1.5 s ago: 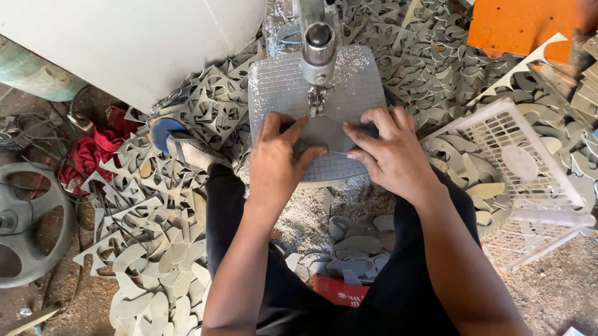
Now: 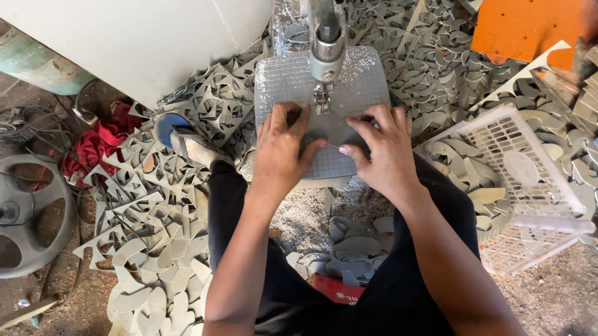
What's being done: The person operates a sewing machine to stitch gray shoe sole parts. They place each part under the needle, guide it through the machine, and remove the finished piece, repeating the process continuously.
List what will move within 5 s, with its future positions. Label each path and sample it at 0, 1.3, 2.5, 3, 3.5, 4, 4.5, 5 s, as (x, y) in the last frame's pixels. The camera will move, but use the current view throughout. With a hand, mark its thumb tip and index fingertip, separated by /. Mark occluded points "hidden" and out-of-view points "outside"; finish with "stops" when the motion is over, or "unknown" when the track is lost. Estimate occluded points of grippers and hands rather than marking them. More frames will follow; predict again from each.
left hand: (323, 143)/(306, 108) (325, 133)/(306, 102) (308, 120)/(308, 89) (316, 125)/(308, 95) (320, 121)/(309, 91) (308, 115)/(312, 88) (307, 111)/(315, 84) (307, 109)/(317, 80)
right hand: (342, 151)/(350, 123) (331, 144)/(348, 120) (322, 137)/(343, 119) (326, 143)/(348, 118) (347, 151)/(361, 129) (338, 151)/(356, 135) (331, 148)/(352, 135) (326, 146)/(346, 137)

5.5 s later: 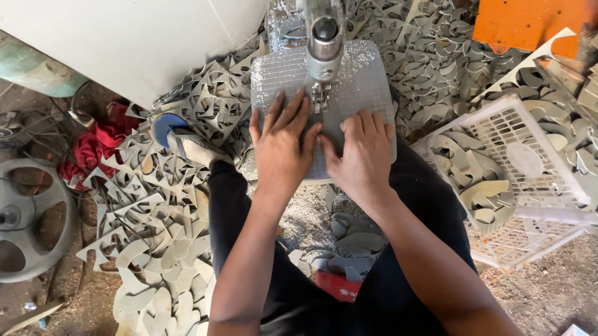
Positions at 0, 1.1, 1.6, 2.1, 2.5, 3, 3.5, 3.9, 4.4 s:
gray curved shoe sole part: (327, 119) (325, 121) (321, 119) (324, 118) (320, 116) (322, 106) (319, 102) (317, 97) (315, 95)
left hand: (316, 127)/(305, 99) (316, 122)/(308, 92) (310, 114)/(301, 86) (328, 149)/(312, 114) (320, 139)/(311, 109) (312, 133)/(308, 103) (302, 124)/(304, 100) (303, 116)/(300, 97) (304, 109)/(295, 89)
right hand: (325, 141)/(343, 131) (323, 162)/(344, 90) (310, 159)/(345, 94) (322, 160)/(346, 92) (328, 154)/(347, 94) (331, 154)/(348, 99) (334, 159)/(348, 108) (334, 162)/(346, 113) (335, 162)/(345, 116)

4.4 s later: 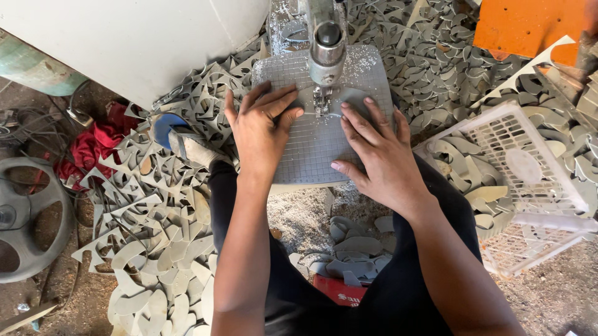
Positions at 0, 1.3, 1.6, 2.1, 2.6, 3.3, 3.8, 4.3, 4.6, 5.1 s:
gray curved shoe sole part: (316, 98) (260, 70) (288, 145) (516, 171) hidden hidden hidden hidden hidden hidden
gray curved shoe sole part: hidden hidden hidden hidden hidden hidden (336, 157) (330, 149) (327, 142) (328, 137)
left hand: (305, 113)/(296, 92) (259, 108)/(253, 108) (259, 169)/(259, 179) (315, 136)/(310, 132) (294, 129)/(295, 130) (298, 131)/(298, 137) (318, 148)/(315, 142) (311, 145)/(301, 131) (330, 167)/(306, 124) (330, 159)/(307, 119)
right hand: (335, 166)/(346, 120) (427, 106)/(423, 99) (309, 203)/(302, 184) (516, 187)/(542, 190) (323, 205)/(335, 210) (303, 207)/(294, 197) (341, 149)/(345, 133) (351, 176)/(349, 142) (351, 169)/(352, 138) (351, 164)/(352, 134)

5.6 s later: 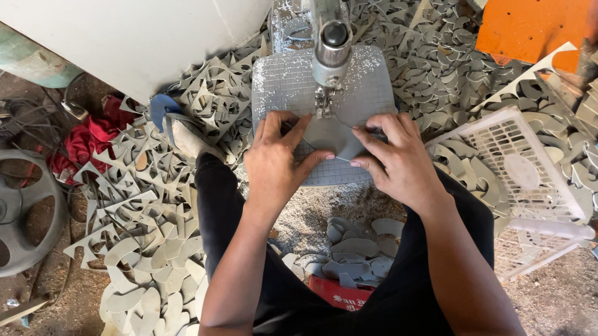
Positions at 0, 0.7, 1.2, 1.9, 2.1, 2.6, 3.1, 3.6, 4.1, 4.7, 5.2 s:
gray curved shoe sole part: (330, 135) (331, 134) (331, 131) (332, 128) (332, 126) (332, 123) (332, 122) (332, 121) (331, 121) (330, 121) (330, 128)
left hand: (332, 158)/(308, 118) (332, 156)/(309, 115) (330, 152)/(309, 109) (335, 149)/(300, 109) (333, 145)/(301, 109) (331, 140)/(302, 102) (330, 135)/(304, 96) (323, 131)/(307, 88) (322, 127)/(308, 86) (319, 122)/(304, 88) (318, 121)/(312, 94)
right hand: (352, 164)/(355, 132) (351, 160)/(356, 130) (350, 157)/(357, 127) (344, 154)/(354, 126) (338, 154)/(353, 126) (334, 151)/(352, 123) (331, 147)/(352, 122) (324, 143)/(348, 122) (322, 140)/(346, 120) (319, 135)/(342, 122) (343, 177)/(346, 135)

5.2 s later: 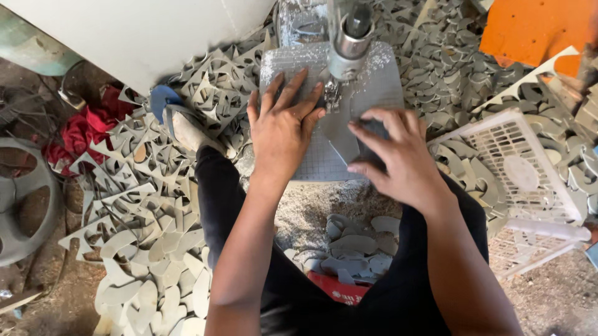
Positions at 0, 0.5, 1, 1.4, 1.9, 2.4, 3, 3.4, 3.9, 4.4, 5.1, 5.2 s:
gray curved shoe sole part: (336, 123) (337, 122) (333, 121) (331, 121) (331, 118) (331, 102) (331, 101) (331, 99) (329, 97) (326, 93) (314, 74) (301, 68)
left hand: (324, 117)/(319, 89) (326, 119)/(317, 94) (335, 150)/(315, 102) (322, 140)/(317, 97) (316, 130)/(317, 96) (325, 129)/(316, 100) (326, 129)/(314, 102) (321, 124)/(312, 99) (319, 118)/(313, 94) (318, 109)/(310, 86) (311, 93)/(295, 79) (307, 92)/(285, 76)
right hand: (348, 173)/(352, 131) (343, 165)/(351, 127) (335, 163)/(355, 99) (324, 159)/(353, 104) (317, 151)/(351, 109) (356, 145)/(355, 113) (354, 146)/(354, 113) (354, 146)/(353, 113) (351, 149)/(354, 117) (348, 151)/(352, 121) (352, 146)/(363, 112) (362, 145)/(375, 115)

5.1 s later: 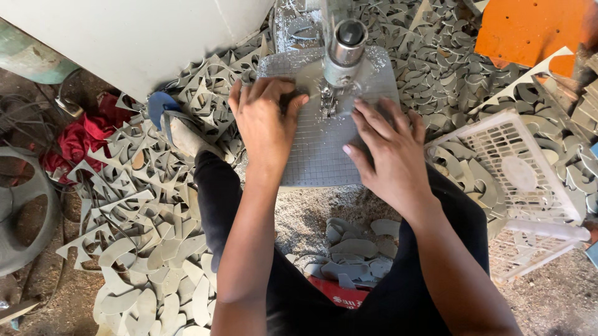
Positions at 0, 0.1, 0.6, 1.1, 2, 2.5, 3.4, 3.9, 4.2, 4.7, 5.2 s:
gray curved shoe sole part: (309, 79) (297, 74) (255, 89) (503, 170) hidden hidden hidden hidden hidden hidden hidden
gray curved shoe sole part: hidden hidden hidden hidden hidden (333, 226) (362, 143) (402, 140) (369, 141) (345, 141) (341, 141)
left hand: (308, 99)/(291, 85) (303, 98)/(281, 82) (259, 127)/(259, 132) (345, 188)/(337, 168) (295, 135)/(295, 138) (296, 132)/(296, 137) (326, 160)/(324, 140) (370, 181)/(363, 155) (352, 183)/(348, 153) (317, 152)/(315, 130) (335, 160)/(316, 129)
right hand: (349, 151)/(359, 116) (359, 149)/(371, 119) (342, 174)/(336, 167) (520, 228)/(494, 232) (327, 225)/(333, 212) (334, 218)/(317, 202) (400, 139)/(407, 124) (415, 154)/(420, 132) (377, 174)/(379, 168) (366, 164)/(370, 137) (363, 167)/(366, 144)

